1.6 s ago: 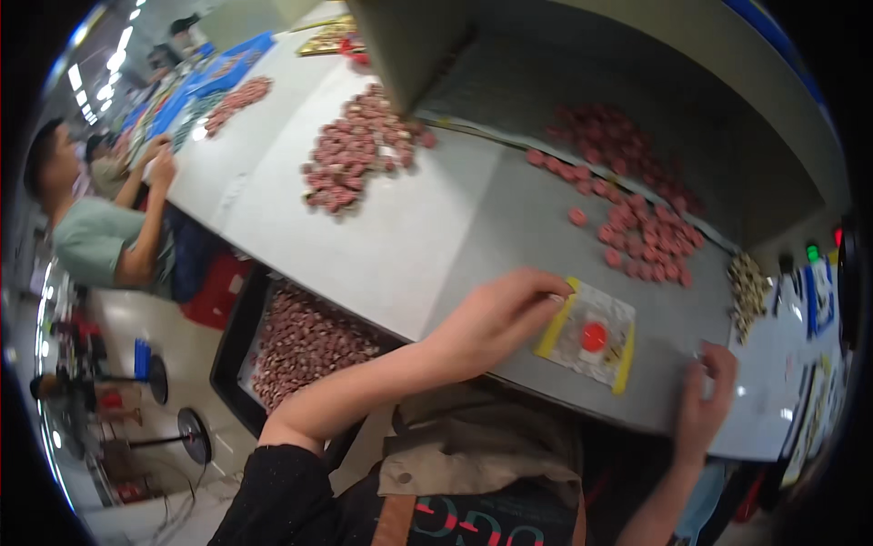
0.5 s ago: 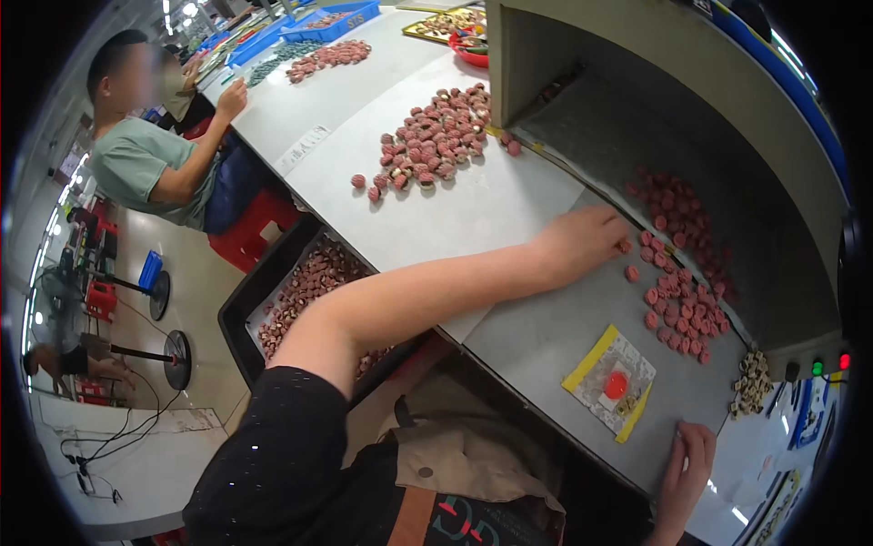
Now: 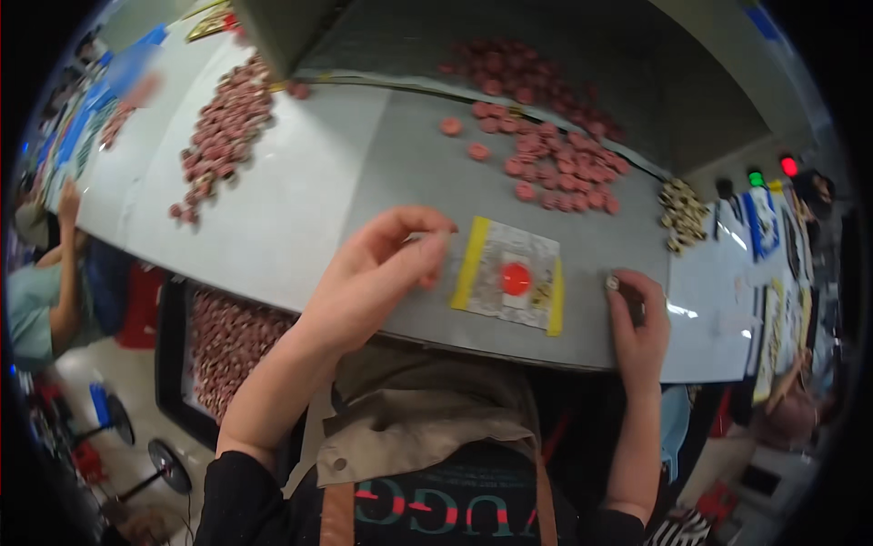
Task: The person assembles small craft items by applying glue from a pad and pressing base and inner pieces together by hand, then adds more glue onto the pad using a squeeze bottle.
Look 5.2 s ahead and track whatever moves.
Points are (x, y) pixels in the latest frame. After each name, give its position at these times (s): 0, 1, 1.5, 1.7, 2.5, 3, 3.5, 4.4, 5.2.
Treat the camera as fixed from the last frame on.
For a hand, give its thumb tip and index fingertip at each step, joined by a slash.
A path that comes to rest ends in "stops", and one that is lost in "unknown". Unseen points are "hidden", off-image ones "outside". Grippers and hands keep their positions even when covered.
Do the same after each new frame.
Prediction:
pink textured cap: hidden (498, 278) (510, 278) (510, 278) (513, 279) (521, 284) (515, 294) (521, 320) (296, 112)
cream and black small piece: (612, 283) (617, 293) (613, 294) (547, 293) (523, 286) (529, 284) (521, 302) (533, 324) hidden
left hand: (433, 232)/(448, 232) (472, 274)/(495, 253) (474, 270)/(499, 252) (473, 271)/(499, 250) (467, 267)/(491, 246) (491, 280)/(506, 262) (498, 303)/(510, 286) (521, 338)/(525, 286) (490, 177)/(497, 148)
right hand: (619, 298)/(622, 284) (627, 301)/(632, 285) (620, 306)/(621, 290) (556, 304)/(562, 282) (537, 297)/(532, 276) (536, 297)/(536, 275) (523, 311)/(536, 291) (520, 329)/(533, 303) (677, 258)/(680, 247)

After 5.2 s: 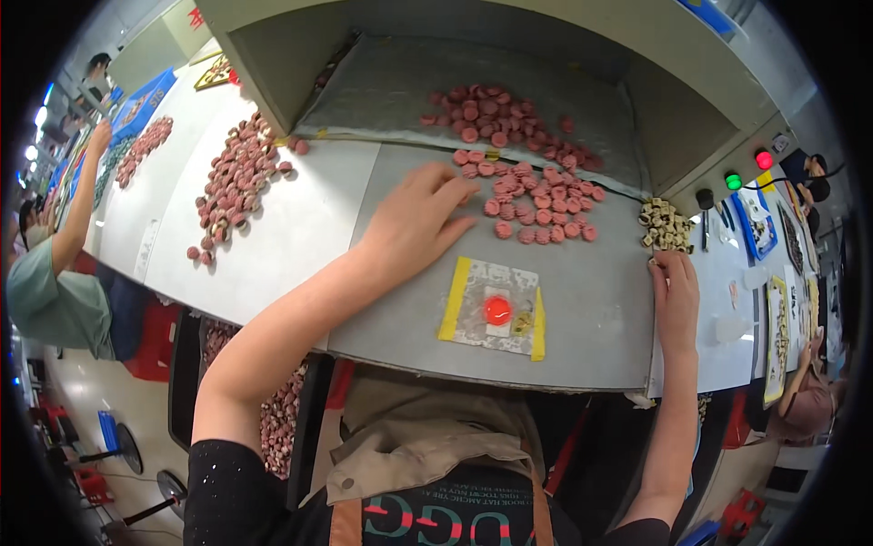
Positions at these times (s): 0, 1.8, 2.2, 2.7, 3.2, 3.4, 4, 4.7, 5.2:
cream and black small piece: (652, 261) (505, 307) (475, 314) (469, 321) hidden hidden hidden hidden hidden
pink textured cap: (430, 177) (430, 177) (430, 177) (430, 177) (430, 177) (440, 203) (480, 307) (463, 303) (470, 307)
cream and black small piece: hidden hidden hidden hidden hidden hidden (596, 303) (539, 311) (516, 313)
left hand: (460, 217)/(464, 189) (444, 299)/(465, 284) (454, 319)/(466, 293) (470, 333)/(470, 298) (343, 190)/(351, 165) (427, 176)/(425, 161) (478, 303)/(493, 290) (453, 306)/(477, 286) (455, 303)/(477, 288)
right hand: (657, 269)/(659, 257) (507, 322)/(505, 304) (473, 328)/(481, 305) (475, 341)/(480, 312) (652, 246)/(652, 231) (647, 245)/(646, 236) (582, 316)/(595, 298) (557, 319)/(552, 301) (515, 321)/(507, 303)

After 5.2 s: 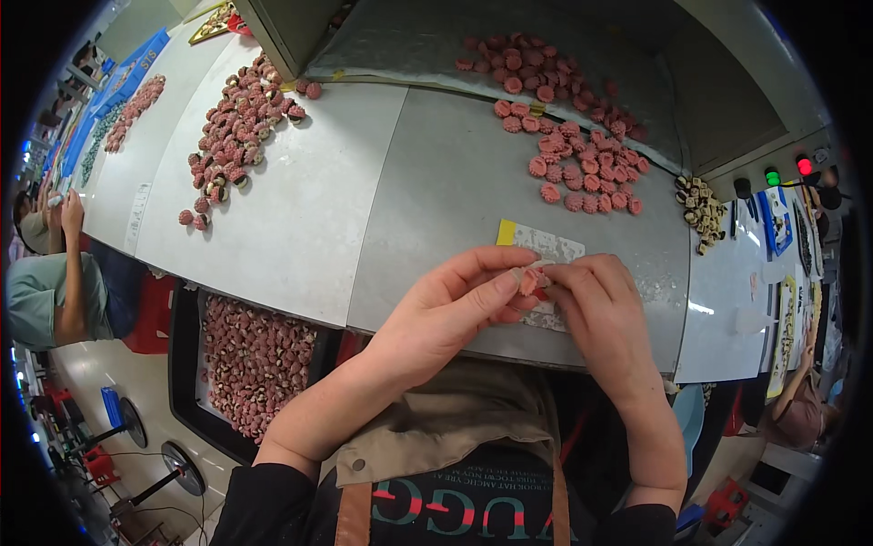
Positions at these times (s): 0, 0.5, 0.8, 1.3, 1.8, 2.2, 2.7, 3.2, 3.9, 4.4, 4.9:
pink textured cap: (529, 281) (538, 288) (549, 293) (553, 311) hidden hidden hidden hidden hidden hidden hidden
cream and black small piece: (568, 288) (543, 292) (551, 298) (551, 316) (428, 218) hidden hidden hidden hidden hidden hidden
pink textured cap: hidden hidden hidden hidden hidden hidden hidden hidden (508, 271) (515, 283) (522, 283)
cream and black small piece: hidden hidden hidden hidden hidden hidden (648, 284) (628, 285) (625, 287) (546, 282) (548, 282)
left hand: (509, 275)/(528, 257) (522, 301)/(535, 273) (528, 298)/(535, 254) (541, 327)/(541, 272) (425, 232)/(431, 203) (481, 68)/(468, 48) (491, 63)/(486, 57) (470, 74)/(471, 64) (487, 269)/(520, 249) (495, 281)/(518, 256) (501, 282)/(521, 259)
right hand: (561, 295)/(557, 275) (544, 307)/(553, 284) (533, 327)/(557, 284) (534, 328)/(552, 295) (618, 288)/(635, 253) (682, 201)/(687, 189) (646, 286)/(653, 271) (628, 295)/(633, 273) (635, 298)/(636, 282) (555, 298)/(560, 276) (559, 295)/(558, 276)

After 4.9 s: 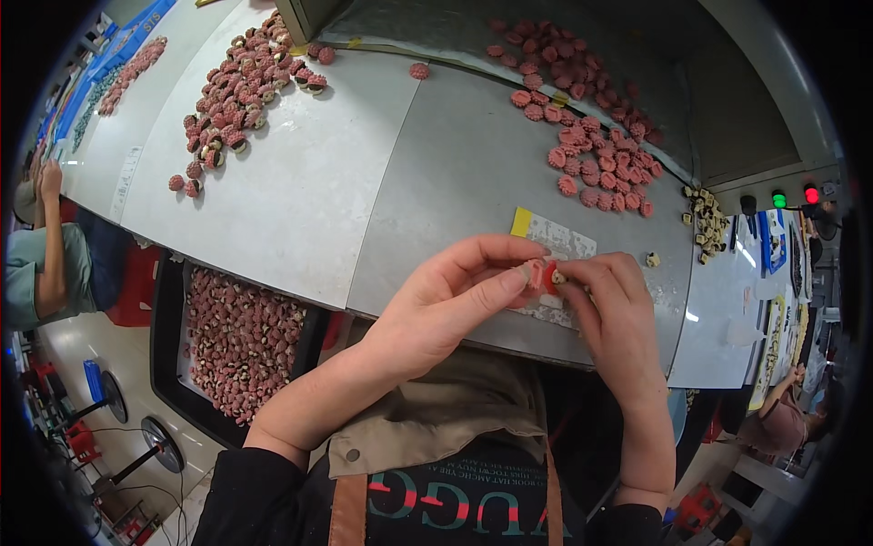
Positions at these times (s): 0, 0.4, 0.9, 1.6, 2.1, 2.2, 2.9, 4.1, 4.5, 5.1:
pink textured cap: (535, 274) (549, 286) (558, 313) (401, 175) (298, 100) stops
cream and black small piece: (558, 276) (566, 287) (563, 316) (460, 219) hidden hidden hidden hidden hidden hidden
pink textured cap: hidden hidden hidden hidden hidden (525, 113) (542, 270) (556, 283) (569, 292) (566, 311)
cream and black small piece: (652, 259) (652, 259) (652, 259) (652, 259) (666, 285) (662, 306) (650, 290) (576, 286) (580, 297) (577, 318)
left hand: (518, 273)/(538, 250) (531, 283)/(544, 259) (541, 315)/(554, 276) (445, 231)/(463, 202) (536, 131)/(540, 110) (530, 131)/(533, 112) (534, 265)/(548, 242) (533, 276)/(548, 259) (542, 304)/(557, 280) (557, 327)/(560, 266)
right hand: (568, 290)/(569, 271) (569, 300)/(574, 277) (547, 322)/(571, 291) (621, 294)/(638, 266) (664, 297)/(668, 282) (662, 310)/(662, 296) (652, 297)/(651, 284) (575, 295)/(576, 274) (565, 306)/(583, 287) (554, 319)/(571, 294)

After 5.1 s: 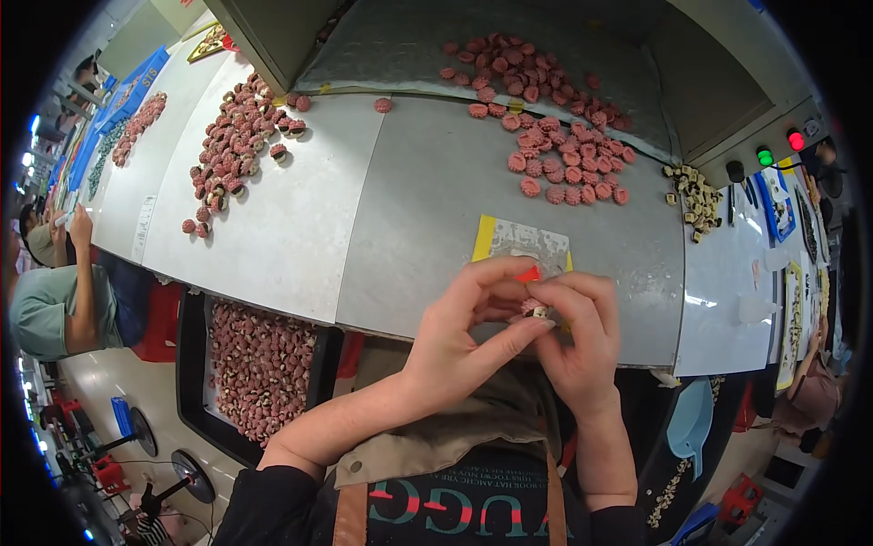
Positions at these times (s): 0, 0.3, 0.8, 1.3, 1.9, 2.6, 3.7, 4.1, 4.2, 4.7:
pink textured cap: (531, 307) (523, 308) (360, 166) stops
cream and black small piece: (540, 313) (533, 310) (365, 172) stops
pink textured cap: (383, 105) (383, 105) (383, 105) (439, 167) (522, 275) (511, 271) (534, 283) (540, 290) (540, 295) (537, 302)
cream and black small piece: hidden hidden hidden hidden (600, 269) (553, 289) (553, 285) (548, 294) (547, 299) (546, 306)
left hand: (529, 325)/(523, 265) (531, 328)/(530, 278) (386, 149)/(389, 124) (381, 135)/(384, 117) (505, 265)/(525, 250) (495, 270)/(521, 247) (516, 277)/(535, 265) (520, 304)/(534, 279) (522, 306)/(537, 279) (535, 323)/(538, 274)
right hand: (529, 318)/(539, 291) (526, 322)/(536, 293) (675, 296)/(665, 297) (675, 210)/(674, 197) (603, 277)/(603, 258) (571, 293)/(567, 273) (565, 292)/(558, 272) (543, 307)/(555, 285) (541, 315)/(557, 290) (544, 319)/(550, 292)

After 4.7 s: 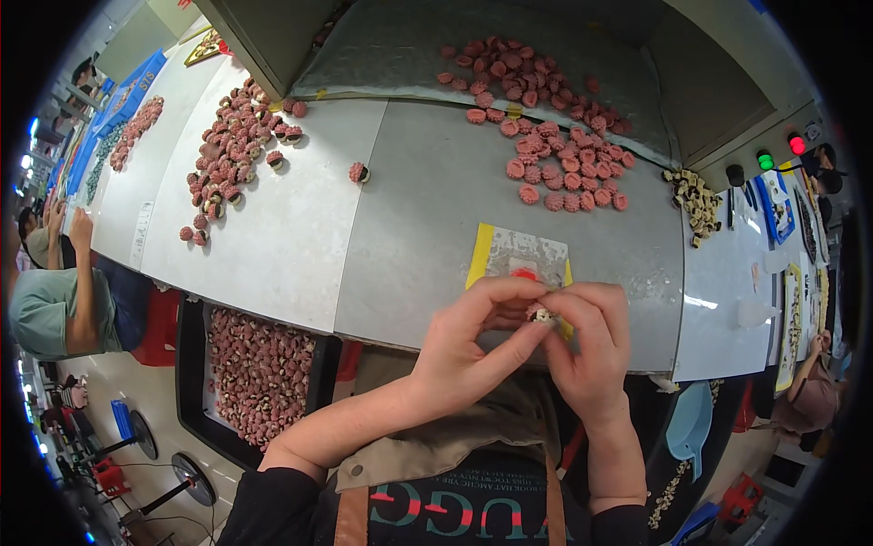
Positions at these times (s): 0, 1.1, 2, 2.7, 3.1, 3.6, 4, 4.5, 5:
pink textured cap: hidden hidden (505, 285) (498, 280) (503, 281) (526, 293) (532, 316) (529, 329) hidden
cream and black small piece: hidden (647, 235) (630, 270) (521, 274) (536, 286) (534, 298) (540, 321) (537, 334) (464, 265)
left hand: (532, 332)/(535, 283) (476, 134)/(484, 107) (484, 282)/(510, 259) (478, 279)/(499, 252) (486, 281)/(506, 258) (513, 303)/(527, 279) (523, 330)/(527, 282) (532, 349)/(539, 297) (451, 273)/(457, 242)
right hand: (541, 328)/(547, 301) (657, 245)/(659, 233) (640, 280)/(639, 263) (539, 304)/(530, 286) (551, 296)/(545, 276) (540, 312)/(542, 291) (525, 333)/(539, 302) (533, 340)/(538, 317) (601, 305)/(607, 282)

